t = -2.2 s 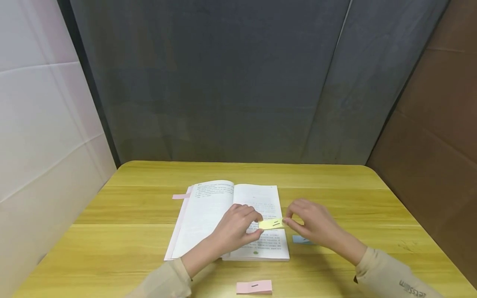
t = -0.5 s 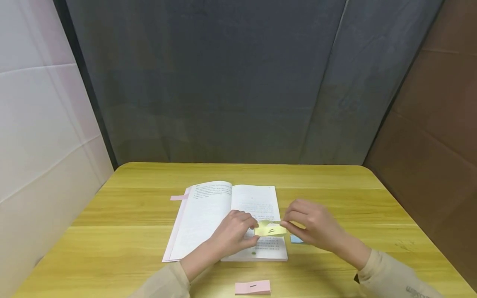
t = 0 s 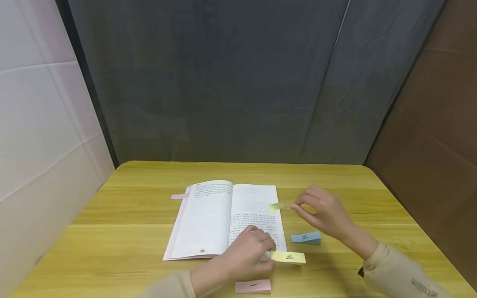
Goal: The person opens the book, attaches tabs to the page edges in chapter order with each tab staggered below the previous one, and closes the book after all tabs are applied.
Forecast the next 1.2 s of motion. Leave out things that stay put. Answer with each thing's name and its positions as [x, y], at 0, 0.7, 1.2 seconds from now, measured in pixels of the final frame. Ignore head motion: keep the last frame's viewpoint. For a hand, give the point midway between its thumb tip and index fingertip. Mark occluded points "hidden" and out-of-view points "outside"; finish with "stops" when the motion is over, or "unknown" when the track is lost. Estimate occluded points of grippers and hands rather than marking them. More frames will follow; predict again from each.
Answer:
yellow sticky tab pad: [288, 257] [300, 293] [299, 293]
left hand: [263, 255] [273, 289] [275, 286]

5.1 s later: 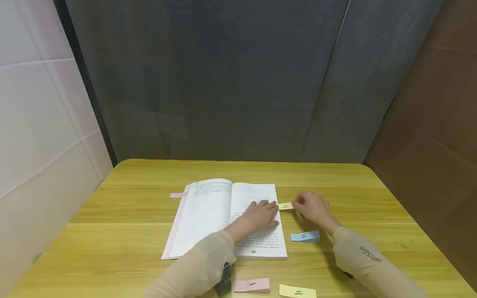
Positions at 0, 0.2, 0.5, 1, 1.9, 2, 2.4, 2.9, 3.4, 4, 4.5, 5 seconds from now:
single yellow sticky tab: [284, 206] [284, 206] [284, 206] [284, 205] [285, 205] [285, 205] [285, 205] [285, 205] [282, 210] [230, 203] [188, 198] [182, 204]
left hand: [268, 213] [267, 214] [267, 214] [264, 216] [235, 246] [234, 246] [232, 245] [230, 243] [229, 241] [218, 230] [205, 232] [230, 241]
right hand: [283, 203] [284, 203] [285, 204] [285, 198] [269, 234] [267, 240] [268, 248] [268, 252] stops

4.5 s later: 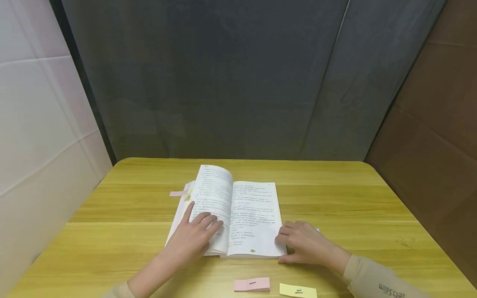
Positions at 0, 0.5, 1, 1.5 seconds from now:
single yellow sticky tab: [188, 196] [181, 202] [175, 205] [175, 205]
left hand: [204, 231] [229, 240] [237, 242] [234, 240]

